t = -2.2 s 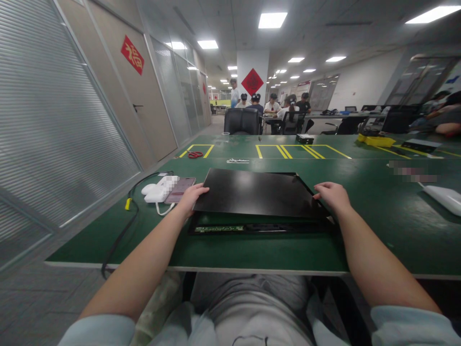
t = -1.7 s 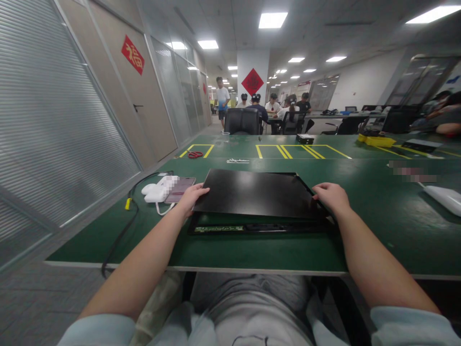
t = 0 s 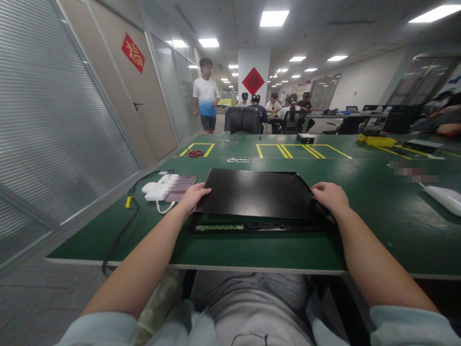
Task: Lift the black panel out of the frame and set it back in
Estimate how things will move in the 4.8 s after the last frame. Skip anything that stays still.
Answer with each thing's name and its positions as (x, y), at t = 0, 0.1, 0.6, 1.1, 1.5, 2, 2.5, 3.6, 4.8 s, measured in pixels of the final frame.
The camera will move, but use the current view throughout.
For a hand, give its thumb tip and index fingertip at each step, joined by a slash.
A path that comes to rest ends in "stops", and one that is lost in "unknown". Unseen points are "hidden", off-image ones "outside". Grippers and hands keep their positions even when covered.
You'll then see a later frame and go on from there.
left hand: (214, 191)/(214, 186) (214, 191)/(214, 185) (214, 191)/(213, 184) (213, 188)/(211, 183) (207, 185)/(210, 179) (208, 193)/(210, 193) (207, 196)/(210, 197) (204, 198)/(208, 186) (207, 187)/(203, 180)

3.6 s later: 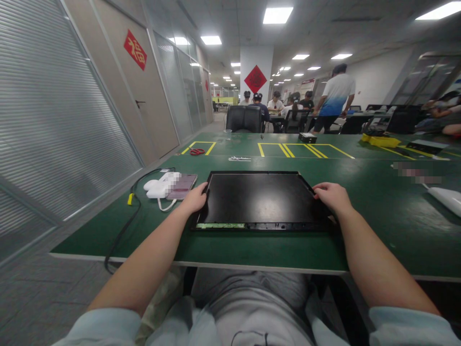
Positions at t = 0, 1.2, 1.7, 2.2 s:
left hand: (205, 196)/(210, 184) (209, 186)/(204, 178) (212, 183)/(207, 178) unknown

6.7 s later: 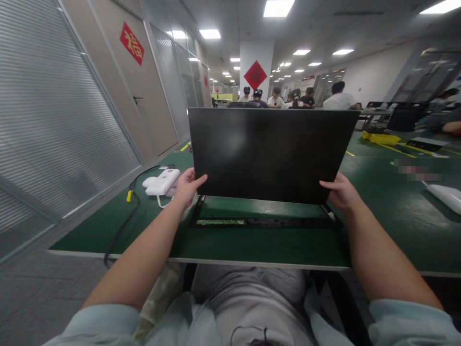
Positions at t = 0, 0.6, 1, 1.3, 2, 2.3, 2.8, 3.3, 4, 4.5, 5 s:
flat black display panel: (268, 156) (261, 178) (262, 182) (262, 184) (262, 185) (262, 185) (261, 185) (261, 189) (260, 192) stops
left hand: (210, 177)/(203, 171) (217, 187)/(210, 172) (218, 189)/(209, 176) (218, 192)/(209, 178) (219, 193)/(209, 180) (219, 193)/(209, 180) (218, 194)/(210, 180) (217, 194)/(210, 186) stops
right hand: (317, 183)/(319, 170) (308, 187)/(308, 178) (307, 187)/(308, 181) (305, 188)/(308, 183) (305, 189)/(307, 180) (305, 189)/(307, 180) (304, 189)/(307, 179) (302, 191)/(305, 185) stops

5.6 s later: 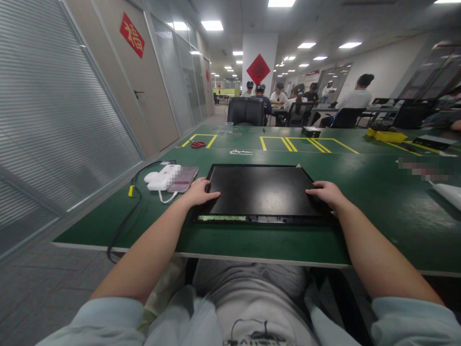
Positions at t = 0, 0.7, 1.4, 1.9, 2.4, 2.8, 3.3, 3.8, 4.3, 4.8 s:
flat black display panel: (261, 189) (261, 190) (260, 190) (260, 187) (259, 186) (259, 185) (259, 184) (259, 186) (260, 185) (260, 179)
left hand: (219, 194)/(212, 184) (216, 190)/(210, 178) (206, 187)/(210, 188) (208, 181)/(209, 174) (211, 179)/(208, 173) (215, 175)/(205, 170) (212, 171)/(213, 174) (216, 181)/(211, 177) (217, 179)/(212, 176) (213, 174)/(209, 168)
right hand: (305, 192)/(308, 189) (312, 189)/(311, 186) (312, 192)/(309, 189) (311, 192)/(308, 188) (312, 191)/(309, 188) (312, 191)/(309, 188) (312, 192)/(309, 189) (311, 192)/(308, 189) (311, 192)/(308, 188) (311, 182)/(311, 182)

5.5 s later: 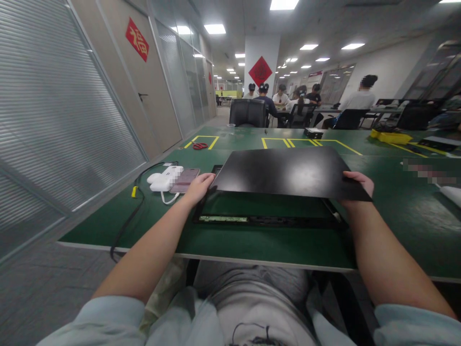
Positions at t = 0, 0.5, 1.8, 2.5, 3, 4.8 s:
flat black display panel: (290, 173) (345, 168) (348, 174) (330, 167) (317, 162) (261, 175)
left hand: (214, 177)/(217, 177) (219, 186)/(215, 193) (219, 191)/(220, 192) (219, 192)/(220, 192) (217, 189)/(220, 183) (199, 167)/(201, 166)
right hand: (343, 174)/(344, 169) (357, 176)/(373, 175) (345, 186)/(364, 185) unknown

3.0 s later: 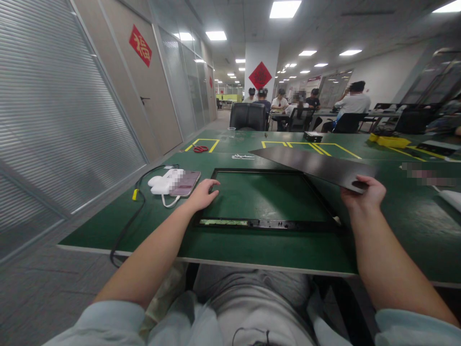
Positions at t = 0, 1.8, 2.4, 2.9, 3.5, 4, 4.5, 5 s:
flat black display panel: (317, 165) (261, 178) (250, 183) (256, 184) (261, 187) stops
left hand: (218, 192)/(220, 186) (200, 170)/(202, 169) (199, 174)/(199, 170) (207, 177)/(205, 174) (215, 179)/(211, 177) (215, 180)/(213, 177) (216, 182)/(214, 180) (217, 184)/(218, 178)
right hand: (355, 178)/(363, 174) (318, 182)/(314, 179) (316, 186)/(313, 183) (318, 185)/(319, 183) (320, 186)/(321, 186) (322, 190)/(319, 189) stops

